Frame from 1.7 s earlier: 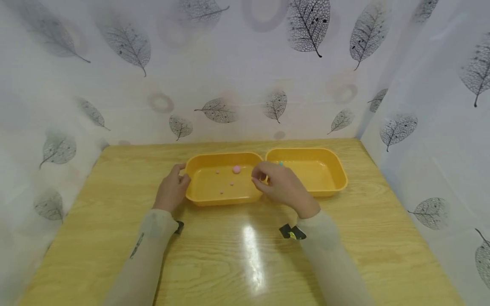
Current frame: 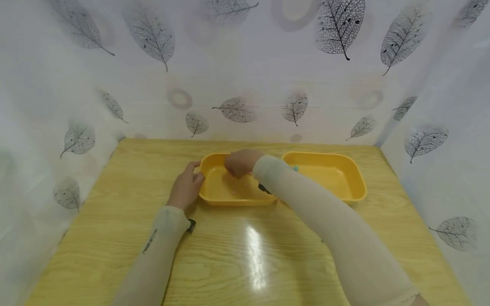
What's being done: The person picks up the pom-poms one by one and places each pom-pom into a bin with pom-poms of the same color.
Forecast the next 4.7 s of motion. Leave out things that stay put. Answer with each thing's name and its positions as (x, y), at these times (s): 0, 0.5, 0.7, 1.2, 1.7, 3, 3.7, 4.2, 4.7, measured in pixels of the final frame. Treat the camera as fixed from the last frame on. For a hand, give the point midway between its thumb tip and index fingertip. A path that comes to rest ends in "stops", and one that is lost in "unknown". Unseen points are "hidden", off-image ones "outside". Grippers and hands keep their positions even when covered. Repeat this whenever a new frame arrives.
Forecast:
yellow plastic bin: (238, 180) (238, 180) (238, 180) (238, 180) (238, 180) (224, 176) (211, 176) stops
left hand: (200, 166) (201, 167) (200, 167) (202, 167) (201, 167) (183, 164) (167, 162) (263, 204) (278, 199)
right hand: (239, 173) (239, 171) (243, 163) (294, 171) (302, 188) (310, 191) (308, 197) (309, 199) (298, 202)

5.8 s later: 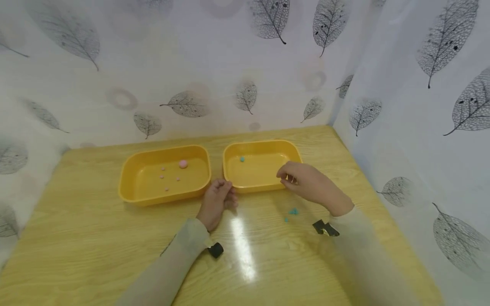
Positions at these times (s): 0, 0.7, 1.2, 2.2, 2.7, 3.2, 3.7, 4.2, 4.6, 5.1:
small blue pom-pom: (286, 220) (286, 220) (285, 203) (282, 166) (280, 165) (279, 167) (277, 169) (277, 168) (276, 167) hidden
right hand: (279, 181) (290, 217) (287, 219) (284, 168) (280, 167) (280, 168) (278, 169) (278, 169) (277, 167) (268, 152)

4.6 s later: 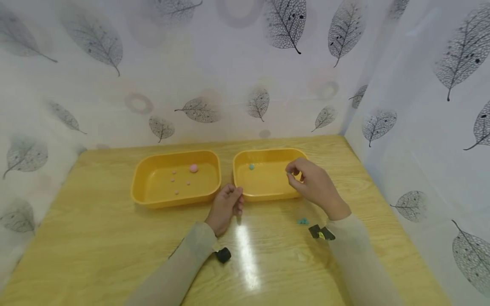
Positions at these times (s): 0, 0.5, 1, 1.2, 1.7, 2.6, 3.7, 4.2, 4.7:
small blue pom-pom: (288, 174) hidden hidden hidden hidden (266, 174) stops
right hand: (288, 174) (280, 159) (275, 159) (273, 162) (268, 170) (295, 181) (301, 198) (299, 209) (301, 218)

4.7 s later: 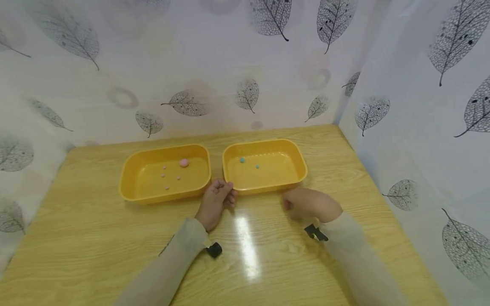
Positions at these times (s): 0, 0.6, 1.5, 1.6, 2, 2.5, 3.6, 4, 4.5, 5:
small blue pom-pom: hidden hidden hidden hidden (283, 176) (283, 174) hidden hidden hidden (260, 165)
right hand: (292, 211) (291, 208) (282, 206) (280, 202) (282, 178) (283, 176) (268, 147) (262, 152) (259, 160) (259, 156)

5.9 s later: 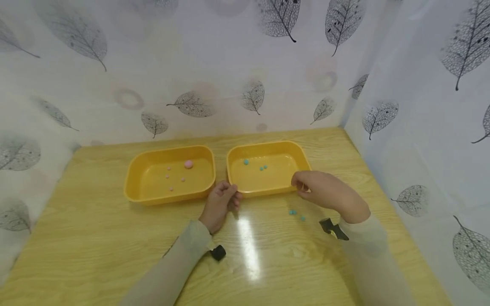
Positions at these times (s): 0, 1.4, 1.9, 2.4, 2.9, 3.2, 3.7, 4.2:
small blue pom-pom: (294, 212) hidden (297, 182) (295, 172) (290, 175) (289, 166) (275, 139) hidden
right hand: (296, 191) (297, 209) (298, 187) (295, 172) (291, 176) (292, 168) (276, 141) (274, 152)

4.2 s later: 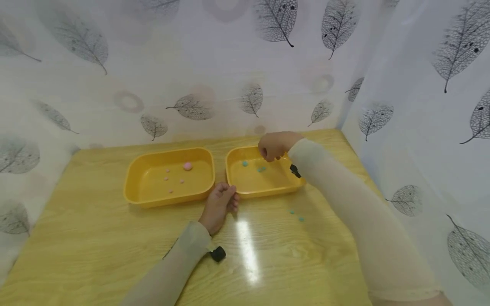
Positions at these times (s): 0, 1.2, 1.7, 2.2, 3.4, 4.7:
right hand: (273, 154) (265, 160) (288, 177) (286, 188) (295, 213) (295, 210)

